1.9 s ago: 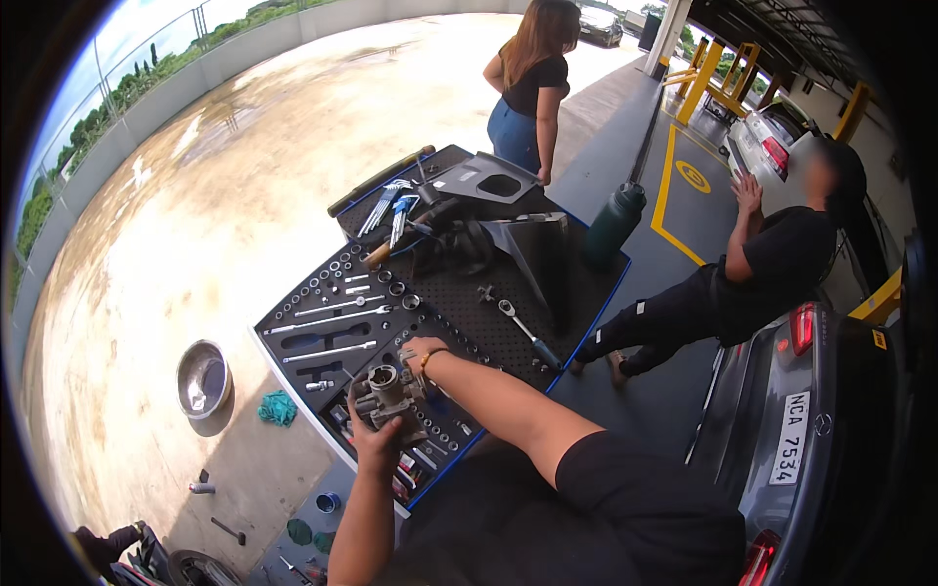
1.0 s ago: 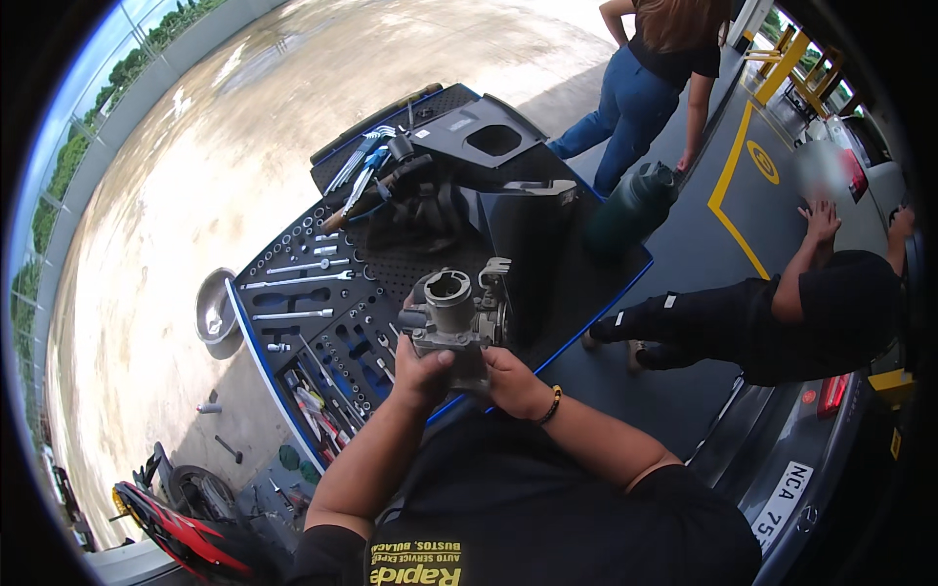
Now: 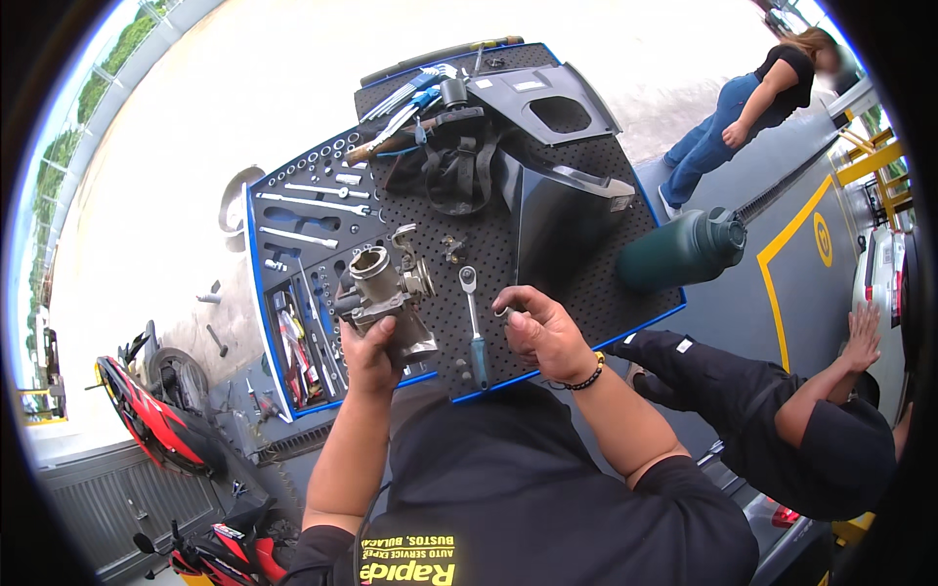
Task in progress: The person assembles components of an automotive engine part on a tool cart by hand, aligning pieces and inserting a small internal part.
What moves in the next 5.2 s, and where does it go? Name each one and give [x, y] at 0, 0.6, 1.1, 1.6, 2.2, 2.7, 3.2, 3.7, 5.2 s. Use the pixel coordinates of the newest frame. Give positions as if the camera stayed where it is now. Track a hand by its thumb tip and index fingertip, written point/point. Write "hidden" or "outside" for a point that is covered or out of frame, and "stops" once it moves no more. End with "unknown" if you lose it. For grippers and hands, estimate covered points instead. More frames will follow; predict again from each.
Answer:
metal throttle body: [387, 296] [455, 267] [463, 264] [454, 279] [434, 293] [457, 300] [478, 296] [469, 275] [447, 281]
ratchet wrench with blue-grey handle: [475, 322] [475, 322] [475, 322] [475, 322] [553, 300] [548, 314] [563, 312] [546, 273] [555, 307]
chrome socket extension bar: [503, 314] [479, 252] [483, 242] [467, 273] [472, 289] [503, 316] [515, 313] [504, 278] [503, 306]
small chrome socket: hidden hidden hidden hidden [452, 308] [469, 328] [481, 324] [480, 292] [469, 317]
left hand: [390, 322]/[371, 274] [487, 293]/[423, 235] [496, 290]/[435, 240] [473, 308]/[416, 258] [453, 319]/[397, 272] [457, 334]/[429, 268] [473, 337]/[460, 259] [469, 309]/[443, 239] [468, 325]/[414, 248]
right hand: [510, 319]/[489, 306] [476, 265]/[491, 235] [484, 253]/[505, 241] [510, 285]/[520, 275] [550, 279]/[533, 300] [544, 291]/[541, 331] [561, 292]/[553, 333] [515, 261]/[524, 259] [546, 314]/[520, 276]

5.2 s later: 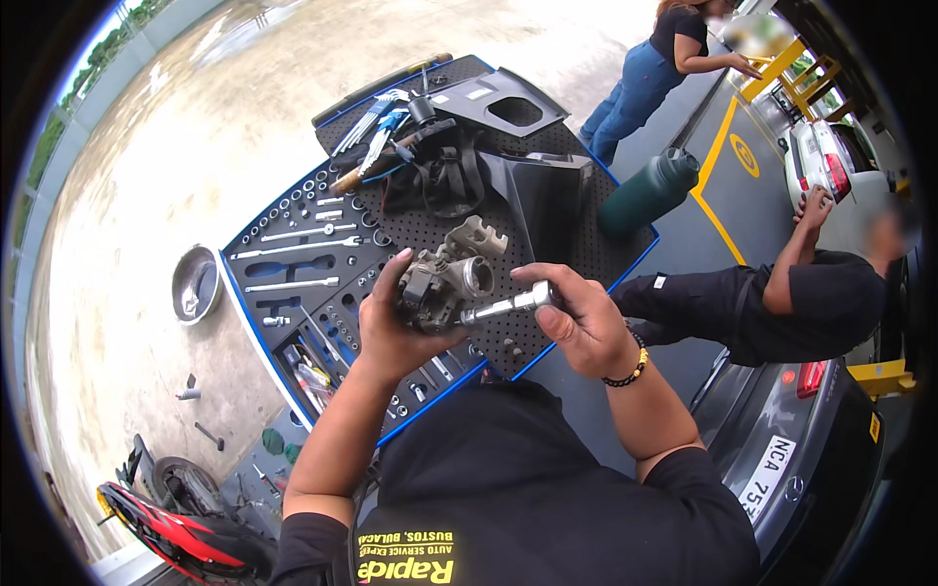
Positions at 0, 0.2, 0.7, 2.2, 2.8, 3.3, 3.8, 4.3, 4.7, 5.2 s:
metal throttle body: [447, 281] [459, 281] [471, 273] [513, 299] [537, 306] [528, 302] [528, 302] [528, 302] [508, 307] [487, 305]
ratchet wrench with blue-grey handle: [554, 306] [562, 322] [562, 325] [563, 352] [568, 373] [625, 373] [547, 343] [526, 363] [552, 303] [519, 314]
chrome socket extension bar: [503, 306] [508, 306] [501, 311] hidden [529, 339] [451, 253] stops
small chrome socket: [469, 316] [475, 313] [477, 314] hidden hidden hidden [452, 278] [496, 281] [531, 284] [497, 298]
left hand: [467, 325]/[414, 248] [469, 325]/[427, 248] [473, 328]/[476, 285] [521, 340]/[534, 295] [490, 345]/[509, 311] [449, 275]/[438, 269] [464, 307]/[462, 257] [519, 412]/[543, 322] [488, 309]/[475, 253] [483, 331]/[464, 273]
right hand: [545, 314]/[520, 276] [559, 283]/[513, 287] [531, 309]/[513, 310] [570, 316]/[533, 319] [567, 346]/[525, 334] [644, 360]/[596, 329] [555, 328]/[539, 305] [509, 365]/[533, 269] [556, 296]/[542, 281] [514, 308]/[512, 291]

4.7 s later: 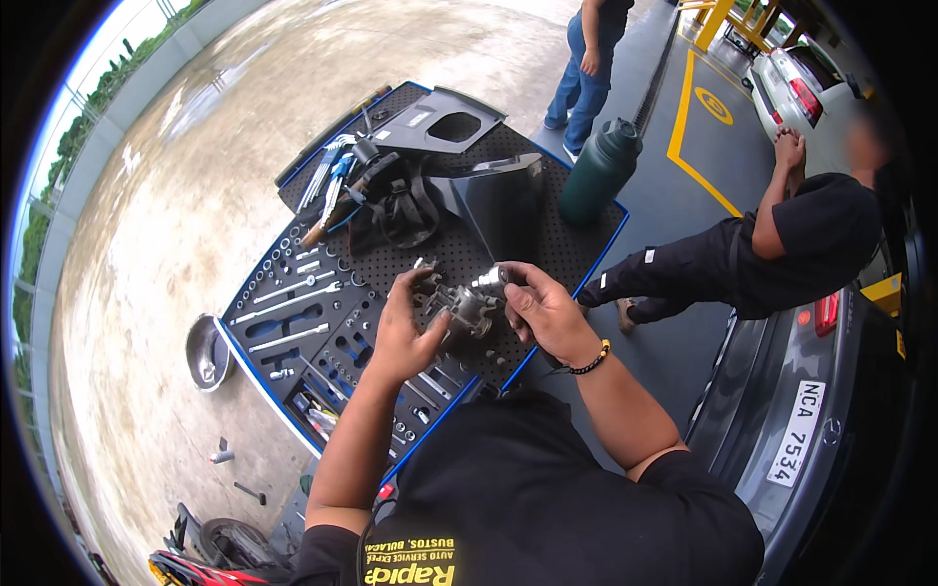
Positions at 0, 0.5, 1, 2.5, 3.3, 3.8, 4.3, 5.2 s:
metal throttle body: [465, 309] [455, 310] [459, 302] [460, 308] [462, 328] [466, 332] [465, 318] [447, 309]
ratchet wrench with blue-grey handle: [507, 293] [486, 311] [499, 311] [505, 319] [512, 335] [516, 328] [513, 324] [508, 339]
small chrome socket: [482, 280] [462, 302] [476, 305] [480, 310] [473, 336] [478, 328] [487, 319] hidden
left hand: [451, 315]/[424, 266] [460, 336]/[427, 286] [446, 330]/[429, 276] [465, 332]/[427, 272] [466, 356]/[429, 297] [476, 368]/[446, 311] [475, 346]/[434, 298] [462, 334]/[425, 290]
right hand: [507, 285]/[494, 274] [478, 307]/[475, 290] [490, 307]/[482, 292] [496, 332]/[487, 296] [501, 347]/[515, 335] [503, 338]/[520, 333] [508, 325]/[532, 339] [504, 363]/[492, 323]

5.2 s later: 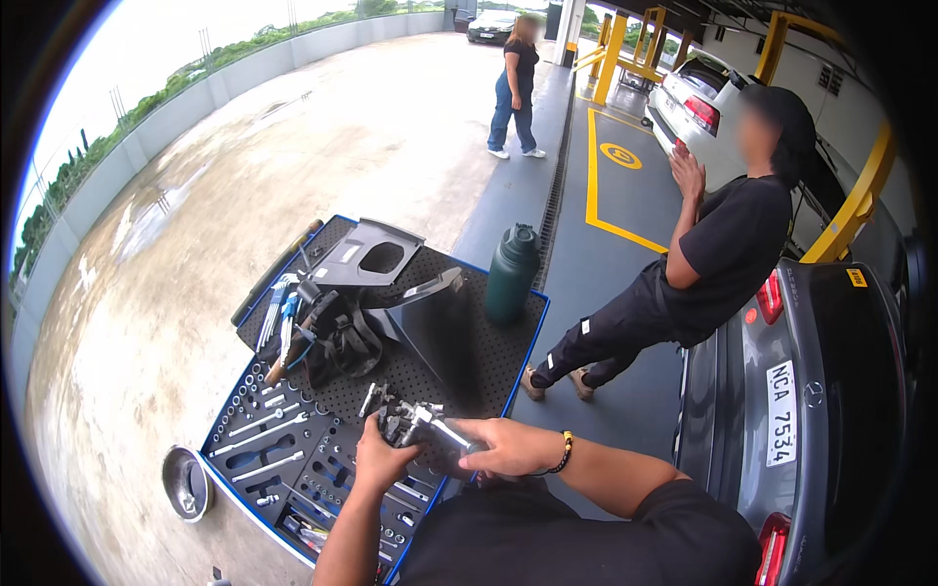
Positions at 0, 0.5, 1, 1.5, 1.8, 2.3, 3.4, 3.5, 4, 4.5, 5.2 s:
metal throttle body: [405, 425] [369, 422] [399, 455] [397, 415] [416, 434] [426, 434] [420, 422] [418, 418] [423, 413] [421, 418] [416, 410]
ratchet wrench with blue-grey handle: [460, 439] [440, 462] [476, 473] [466, 432] [467, 437] [465, 432] [445, 408] [445, 408] [402, 405] [453, 406] [439, 398]
small chrome socket: hidden hidden hidden hidden [425, 426] hidden [411, 411] hidden hidden hidden hidden
left hand: [422, 443]/[382, 412] [399, 443]/[330, 423] [406, 472]/[356, 439] [423, 440]/[361, 402] [436, 449]/[389, 421] [437, 444]/[401, 411] [438, 447]/[392, 417] [436, 437]/[398, 394] [423, 411]/[418, 384] [422, 411]/[418, 387] [427, 411]/[397, 378]
right hand: [461, 460]/[444, 430] [493, 489]/[457, 453] [489, 473]/[475, 459] [477, 457]/[482, 443] [489, 453]/[477, 430] [489, 454]/[480, 430] [472, 424]/[462, 409] [471, 425]/[463, 409] [429, 407]/[426, 368] [357, 407]/[362, 356] [461, 407]/[448, 387]

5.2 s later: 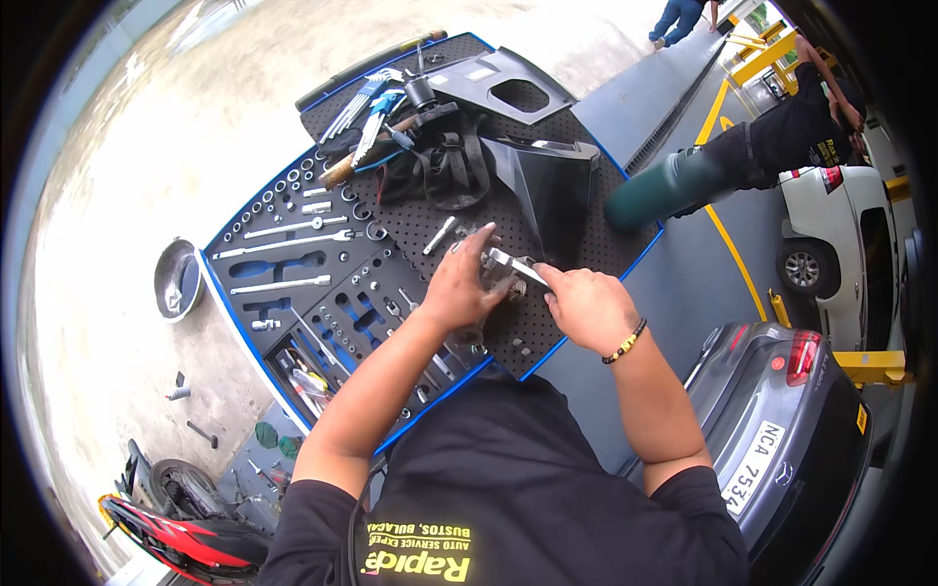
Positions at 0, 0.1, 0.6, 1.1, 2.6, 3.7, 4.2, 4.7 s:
metal throttle body: [498, 275] [498, 276] [493, 270] [521, 308] [399, 325] [504, 281] [519, 293] [519, 293]
ratchet wrench with blue-grey handle: [533, 274] [529, 275] [556, 249] [593, 301] [465, 250] [537, 279] [541, 306] [509, 362]
chrome socket extension bar: [440, 234] [440, 234] [440, 234] [440, 234] [440, 234] [440, 234] [446, 257] [469, 278]
small chrome socket: hidden hidden [513, 221] hidden [429, 249] hidden [508, 290] hidden
left hand: [507, 281]/[495, 231] [499, 283]/[488, 237] [493, 292]/[467, 247] [494, 320]/[492, 283] [411, 343]/[374, 286] [471, 306]/[463, 240] [459, 257]/[466, 255] [460, 260]/[491, 279]
right hand: [554, 296]/[547, 266] [547, 294]/[539, 264] [568, 279]/[564, 236] [609, 334]/[608, 297] [471, 264]/[468, 252] [527, 287]/[529, 271] [536, 321]/[530, 301] [500, 378]/[513, 359]

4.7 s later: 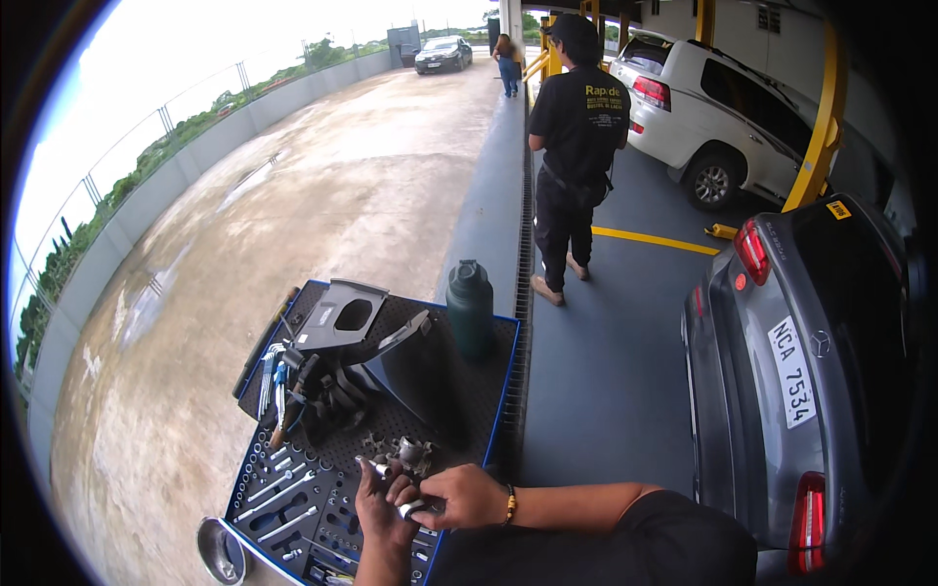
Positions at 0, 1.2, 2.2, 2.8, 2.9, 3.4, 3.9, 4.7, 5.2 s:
metal throttle body: [409, 456] [409, 456] [409, 456] [409, 456] [409, 456] [404, 454] [412, 458] [381, 510] [367, 537]
ratchet wrench with blue-grey handle: [424, 505] [446, 513] [467, 485] [481, 499] [485, 510] [487, 477] [495, 444] [504, 474] [492, 491]
chrome socket extension bar: [374, 467] [310, 481] [421, 484] [437, 526] [440, 527] [455, 486] [470, 443] [464, 483] [437, 512]
small chrome socket: hidden hidden [383, 500] [401, 517] [405, 519] [426, 493] [448, 448] [431, 476] [406, 495]
left hand: [356, 460]/[381, 462] [300, 478]/[321, 473] [303, 463]/[339, 466] [344, 456]/[360, 486] [353, 455]/[364, 488] [393, 462]/[380, 434] [411, 481]/[380, 439] [355, 516]/[333, 473] [362, 557]/[352, 508]
right hand: [417, 518]/[431, 501] [445, 525]/[453, 502] [454, 524]/[466, 490] [472, 552]/[487, 513] [475, 557]/[488, 517] [492, 483]/[462, 473] [474, 443]/[480, 437] [474, 495]/[477, 471] [451, 522]/[452, 496]

